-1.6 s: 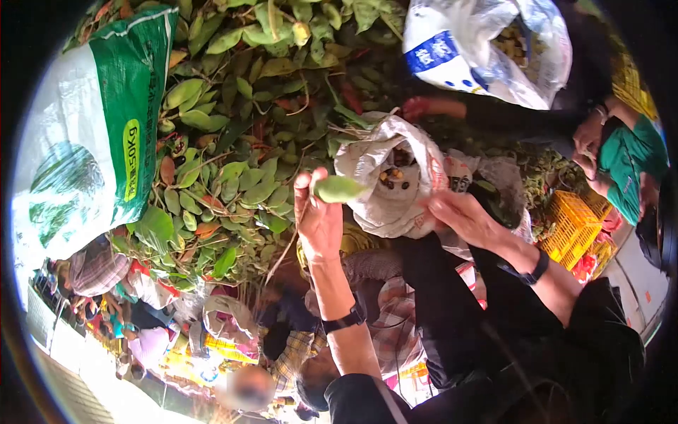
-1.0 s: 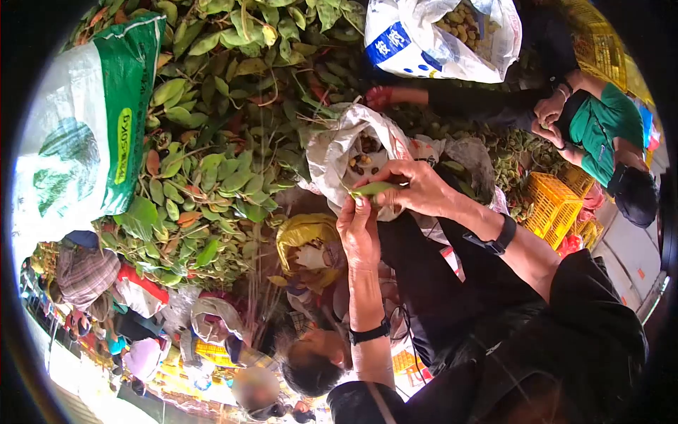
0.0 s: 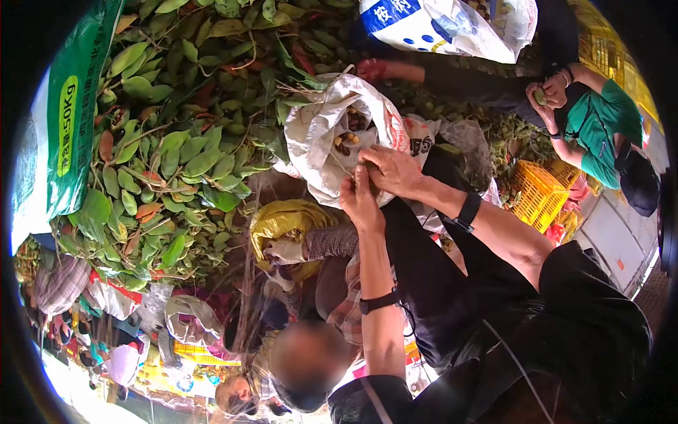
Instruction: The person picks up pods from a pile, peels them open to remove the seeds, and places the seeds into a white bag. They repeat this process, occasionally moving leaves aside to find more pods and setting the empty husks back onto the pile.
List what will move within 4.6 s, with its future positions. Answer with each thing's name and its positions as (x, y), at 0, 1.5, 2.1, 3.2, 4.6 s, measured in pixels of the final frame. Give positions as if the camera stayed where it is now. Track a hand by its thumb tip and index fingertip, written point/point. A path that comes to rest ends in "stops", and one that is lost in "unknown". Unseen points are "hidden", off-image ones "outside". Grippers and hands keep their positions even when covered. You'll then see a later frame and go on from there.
green pod on a thin stem: (367, 172) (354, 154) (346, 162) (362, 158) hidden
small yellowish seed: hidden (366, 157) (374, 143) (355, 134) hidden
left hand: (356, 169)/(360, 166) (339, 153)/(345, 143) (345, 161)/(338, 157) (369, 161)/(366, 157) (378, 179)/(372, 175)
right hand: (369, 171)/(361, 155) (368, 145)/(363, 150) (380, 140)/(376, 141) (380, 156)/(367, 137) (418, 168)/(398, 158)

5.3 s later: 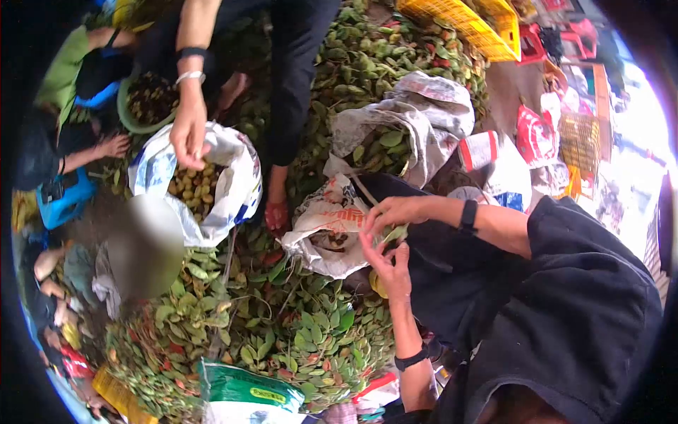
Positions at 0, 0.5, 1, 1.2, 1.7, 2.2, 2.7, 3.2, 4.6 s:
green pod on a thin stem: (394, 234) (380, 212) (333, 381) outside outside hidden hidden hidden hidden
branch with a cluster of green pods: (255, 351) (255, 351) (255, 351) (255, 351) (255, 351) (255, 351) (255, 351) (265, 368) (343, 345)
left hand: (403, 245)/(361, 234) (371, 252)/(361, 243) (313, 381)/(302, 358) outside unknown
right hand: (375, 232)/(369, 233) (359, 214)/(358, 213) (318, 396)/(286, 368) (303, 423)/(278, 401) (322, 397)/(306, 380) (349, 319)/(346, 311) (359, 278)/(357, 273) (359, 280)/(359, 275) (326, 350)/(339, 333)

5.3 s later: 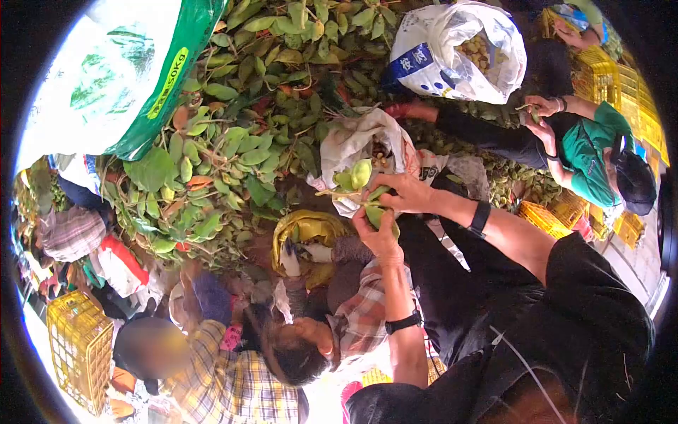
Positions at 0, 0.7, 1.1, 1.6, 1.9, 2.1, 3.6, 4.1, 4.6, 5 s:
branch with a cluster of green pods: (367, 193) (366, 176) (359, 171) (367, 168) (366, 171) (367, 170) (362, 161) (360, 167) (401, 208) (415, 205)
left hand: (387, 209)/(369, 204) (378, 188)/(366, 182) (364, 185)/(357, 177) (378, 183)/(370, 173) (379, 189)/(374, 180) (372, 186)/(372, 177) (371, 171)/(365, 168) (366, 184)/(362, 180) (402, 248)/(404, 239) (166, 178)/(95, 181)
right hand: (382, 199)/(374, 191) (382, 175)/(370, 166) (388, 172)/(381, 153) (384, 173)/(386, 182) (383, 177)/(386, 176) (380, 178)/(381, 173) (380, 171)/(380, 160) (393, 181)/(375, 158) (411, 227)/(399, 196) (444, 231)/(444, 206)

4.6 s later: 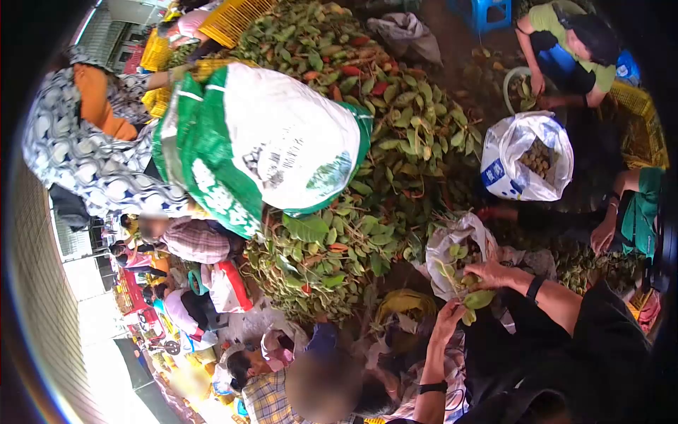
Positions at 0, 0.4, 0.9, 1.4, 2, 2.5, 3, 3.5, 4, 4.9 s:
branch with a cluster of green pods: (466, 281) (470, 277) (479, 308) (453, 317) (471, 319) (451, 324) (455, 336) (450, 344) (452, 339) (453, 316)
left hand: (463, 306)/(466, 301) (357, 240)/(318, 229) (319, 195)/(299, 173) (298, 209)/(275, 186) (445, 331)/(463, 312) (448, 326)/(443, 312) (459, 339)/(442, 323) (464, 347)/(444, 334) (466, 343)/(445, 328) (468, 323)/(451, 314)
right hand: (470, 293)/(467, 274) (486, 294)/(489, 280) (495, 330)/(497, 307) (480, 335)/(480, 319) (476, 320)/(466, 314) (482, 334)/(477, 322) (468, 351)/(470, 327) (470, 360)/(460, 339) (472, 359)/(469, 335) (474, 336)/(477, 314)

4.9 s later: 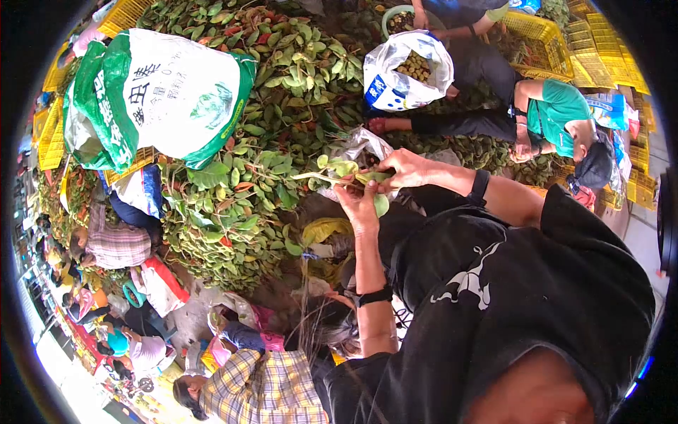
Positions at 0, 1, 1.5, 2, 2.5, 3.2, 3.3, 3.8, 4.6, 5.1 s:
branch with a cluster of green pods: (355, 178) (350, 173) (346, 168) (345, 166) (354, 168) (366, 168) (368, 168) (371, 180) (367, 166) (372, 165)
left hand: (373, 180)/(352, 176) (356, 175)/(345, 174) (357, 171)/(351, 171) (350, 173)/(348, 172) (352, 182)/(352, 182) (355, 180)/(361, 176) (358, 180)/(364, 175) (351, 180)/(364, 178) (361, 171)/(371, 171) (365, 169)/(372, 169)
right hand: (384, 191)/(380, 175) (364, 160)/(369, 168) (361, 170)/(365, 160) (374, 169)/(365, 159) (365, 145)/(368, 153) (360, 155)/(361, 160) (361, 152)/(362, 157) (360, 156)/(354, 141) (364, 158)/(365, 161) (370, 158)/(366, 157)

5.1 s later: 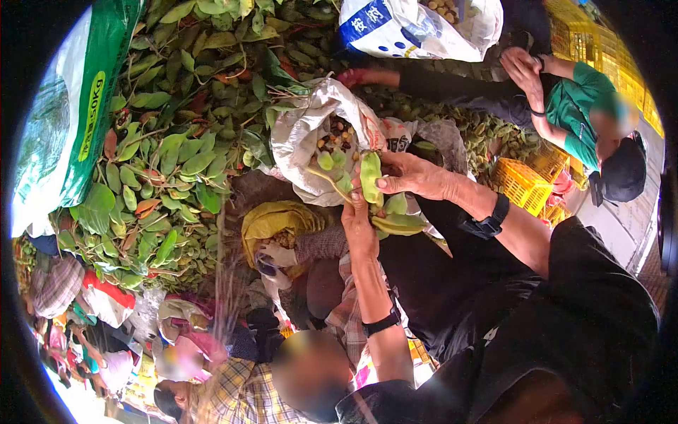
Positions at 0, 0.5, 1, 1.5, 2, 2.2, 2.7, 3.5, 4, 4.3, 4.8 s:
branch with a cluster of green pods: (371, 189) (369, 182) (357, 166) (355, 167) (360, 169) (360, 170) (356, 184) (352, 184) (376, 190) (371, 173) (378, 182)
left hand: (354, 190)/(366, 185) (380, 197)/(362, 180) (374, 180)/(373, 174) (378, 171)/(369, 164) (365, 176)/(373, 177) (358, 177)/(370, 176) (360, 187)/(366, 195) (355, 182)/(353, 184) (418, 205)/(403, 190) (373, 206)/(363, 199) (373, 192)/(377, 187)
right hand: (378, 186)/(361, 170) (375, 189)/(362, 176) (360, 176)/(360, 167) (357, 167)/(355, 161) (357, 164)/(358, 164) (359, 161)/(357, 162) (362, 187)/(355, 167) (360, 155)/(344, 141) (359, 192)/(362, 194) (368, 178)/(356, 175) (378, 192)/(361, 184)

